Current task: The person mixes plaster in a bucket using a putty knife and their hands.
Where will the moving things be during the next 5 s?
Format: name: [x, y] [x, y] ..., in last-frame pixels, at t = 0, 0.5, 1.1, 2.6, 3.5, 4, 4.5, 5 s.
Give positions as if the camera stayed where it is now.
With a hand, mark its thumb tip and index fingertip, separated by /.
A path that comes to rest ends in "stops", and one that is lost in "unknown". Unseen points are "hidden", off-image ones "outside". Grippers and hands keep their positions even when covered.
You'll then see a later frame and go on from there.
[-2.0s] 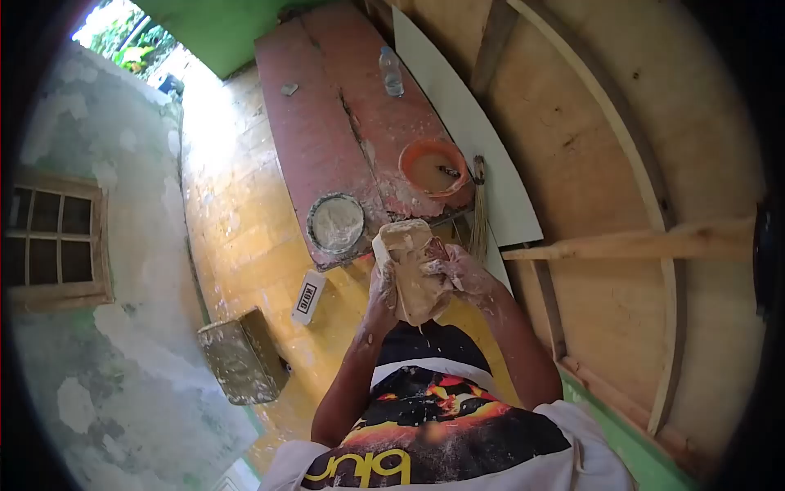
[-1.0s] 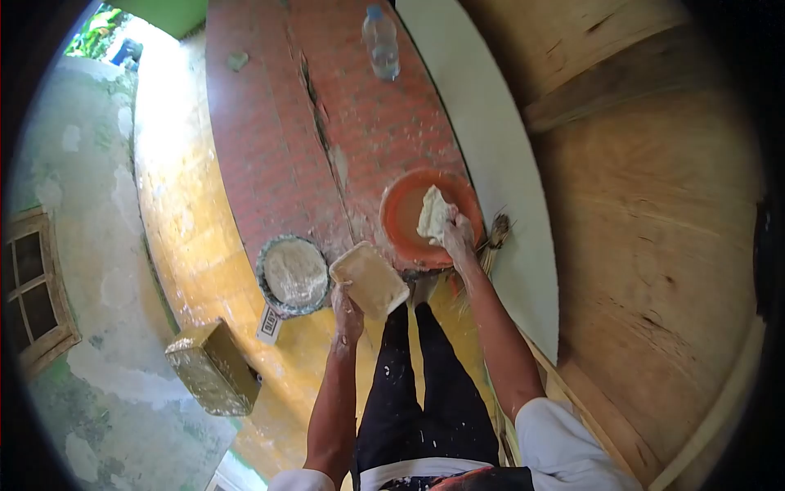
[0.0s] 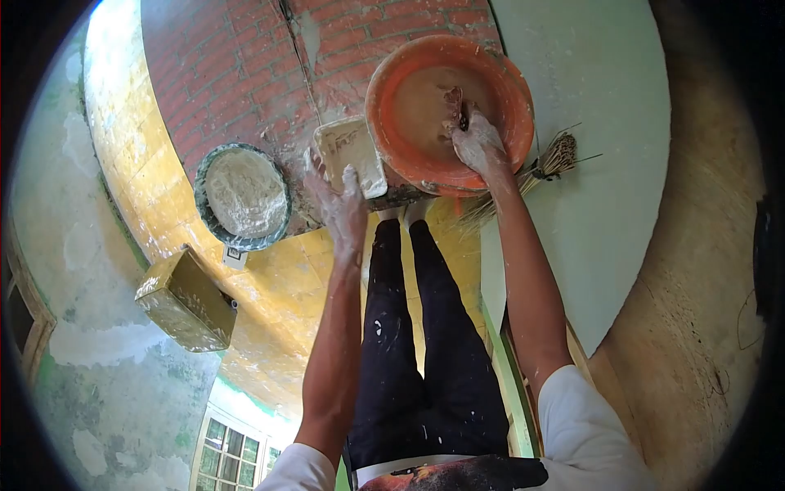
rectangular white plastic tub: [351, 157] [351, 157] [339, 157] [406, 88] [398, 107] [380, 95] [381, 104] [407, 121]
putty knife with black and yellow handle: [462, 117] [476, 115] [441, 124] [465, 147] [492, 163] [419, 161] [422, 164] [441, 187]
left hand: [349, 173]/[312, 155] [340, 186]/[308, 172] [331, 183]/[325, 168] [416, 125]/[379, 91] [378, 133]/[378, 102] [372, 120]/[387, 102] [368, 123]/[383, 105] [400, 157]/[396, 134]
right hand: [450, 127]/[463, 109] [468, 133]/[480, 112] [442, 119]/[448, 92] [406, 152]/[409, 145] [504, 190]/[513, 156] [432, 206]/[435, 174] [434, 195]/[434, 164] [449, 216]/[451, 184]

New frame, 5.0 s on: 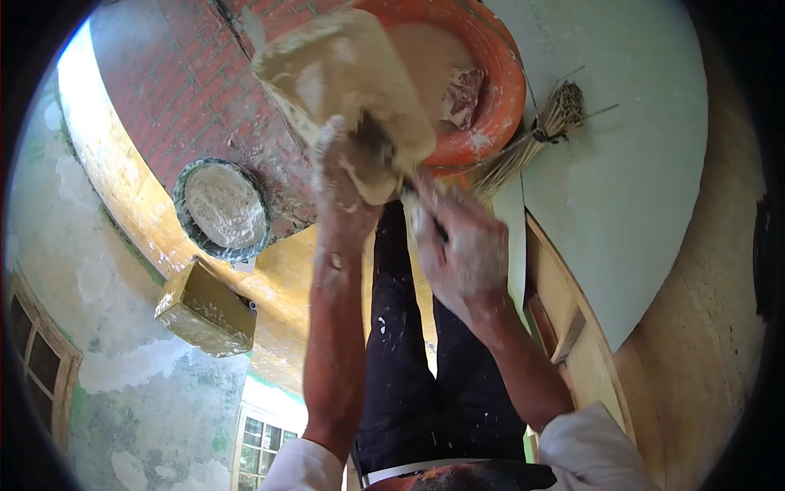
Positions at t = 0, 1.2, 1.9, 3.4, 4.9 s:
rectangular white plastic tub: [345, 101] [339, 109] [320, 95] [295, 126] [298, 114]
putty knife with black and yellow handle: [400, 176] [419, 182] [415, 200] [413, 178] [434, 185]
left hand: [349, 145]/[347, 116] [359, 144]/[332, 110] [316, 158]/[320, 114] [308, 177]/[299, 147] [283, 157]/[315, 107]
right hand: [419, 210]/[415, 168] [436, 209]/[434, 168] [448, 235]/[432, 193] [432, 207]/[428, 167] [436, 218]/[439, 174]

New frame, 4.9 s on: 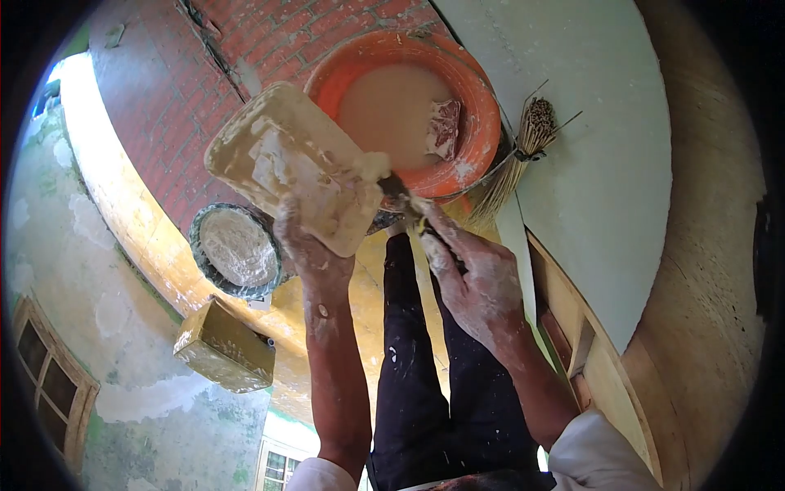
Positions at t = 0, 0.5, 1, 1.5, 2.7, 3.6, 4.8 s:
rectangular white plastic tub: [293, 166] [355, 185] [346, 197] [344, 199] [296, 183] [315, 158] [270, 163]
putty knife with black and yellow handle: [415, 217] [390, 188] [361, 187] [373, 193] [430, 169] [416, 201] [337, 259]
left hand: [283, 205]/[307, 157] [347, 220]/[365, 189] [290, 214]/[337, 185] [321, 215]/[335, 194] [327, 225]/[283, 200] [330, 228]/[285, 170] [311, 224]/[293, 177]
right hand: [420, 247]/[420, 207] [405, 213]/[405, 180] [387, 212]/[373, 175] [387, 213]/[386, 182] [442, 197]/[430, 185] [439, 217]/[430, 205] [359, 292]/[354, 251]

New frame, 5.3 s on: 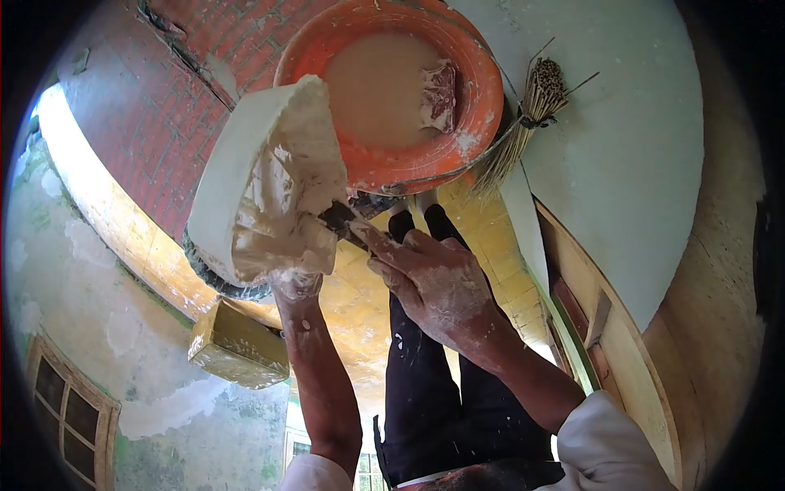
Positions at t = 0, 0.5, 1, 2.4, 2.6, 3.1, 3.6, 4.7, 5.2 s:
rectangular white plastic tub: [270, 184] [261, 178] [208, 210] [270, 160] stops
putty knife with black and yellow handle: [353, 231] [368, 217] [397, 123] [535, 219] [531, 223] [486, 148] [396, 126] [406, 143] [416, 69]
flat red plastic scraper: [439, 97] [439, 97] [439, 97] [439, 97] [442, 81] [369, 85] [388, 99] [358, 92] [378, 95]
left hand: [284, 242]/[272, 182] [325, 226]/[288, 195] [233, 225]/[203, 208] [450, 102]/[419, 65] [445, 104]/[419, 61] [323, 84]/[344, 68] [352, 116]/[373, 97] [320, 122]/[329, 97] [335, 121]/[347, 106]
right hand: [382, 268]/[370, 224] [386, 252]/[382, 213] [410, 134]/[403, 142] [555, 234]/[542, 238] [539, 239]/[535, 228] [501, 189]/[498, 151] [414, 172]/[404, 125] [426, 195]/[422, 147] [425, 112]/[427, 80]

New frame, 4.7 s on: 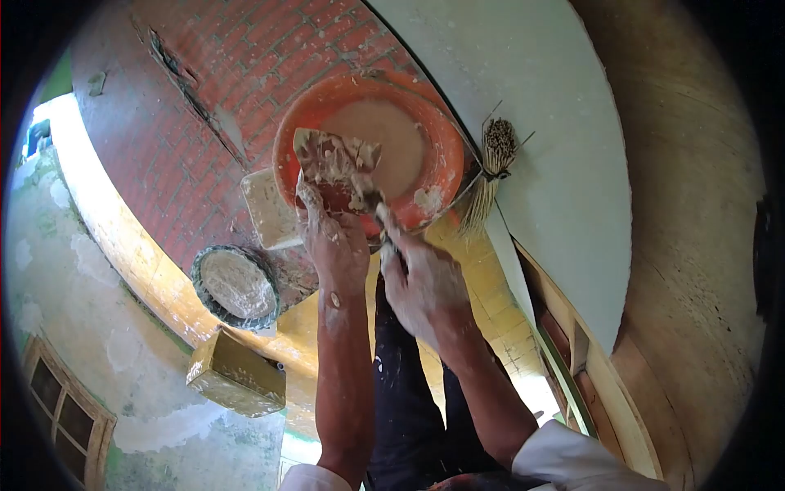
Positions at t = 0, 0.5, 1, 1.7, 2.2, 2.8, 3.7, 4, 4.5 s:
putty knife with black and yellow handle: [375, 206] [385, 139] [381, 142] [377, 146] [366, 179] [362, 203] [390, 192] stops
flat red plastic scraper: [336, 168] [351, 170] [374, 163] [327, 197] [349, 192] [363, 197] [337, 188] [341, 172] [338, 149]
left hand: [309, 188]/[317, 165] [321, 188]/[331, 173] [360, 164]/[345, 151] [326, 211]/[334, 190] [359, 207]/[348, 180] [374, 224]/[362, 184] [347, 206]/[333, 176] [360, 175]/[360, 160] [360, 152]/[333, 140]
right hand: [391, 248]/[389, 208] [391, 179]/[396, 148] [383, 161]/[379, 165] [367, 161]/[378, 154] [384, 223]/[378, 184] [379, 254]/[373, 217] [400, 226]/[404, 196] [375, 155]/[383, 135] [376, 138]/[385, 130]

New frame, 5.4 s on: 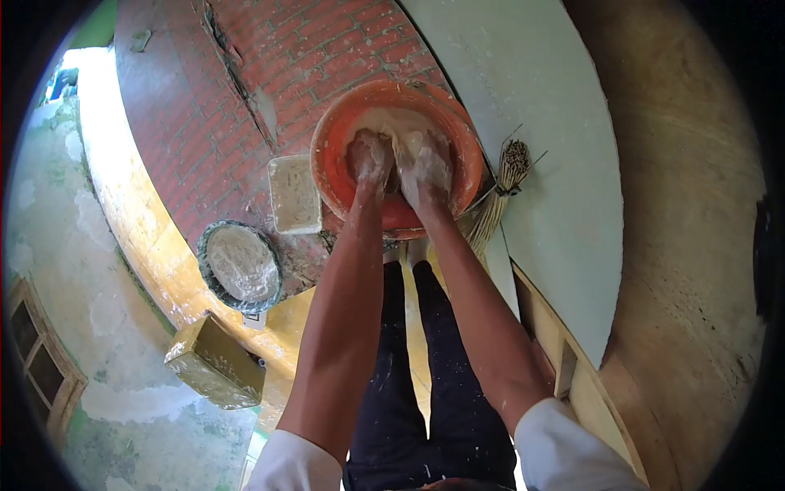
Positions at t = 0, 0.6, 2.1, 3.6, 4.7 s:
flat red plastic scraper: [390, 166] [393, 154] [404, 167] [400, 153] [393, 160]
left hand: [389, 140]/[375, 138] [390, 139]/[385, 139] [380, 146]/[379, 145] [387, 161]/[385, 158] [373, 136]/[365, 132]
right hand: [401, 148]/[417, 139] [411, 129]/[395, 124] [404, 140]/[407, 139] [421, 139]/[432, 131] [393, 139]/[399, 130]

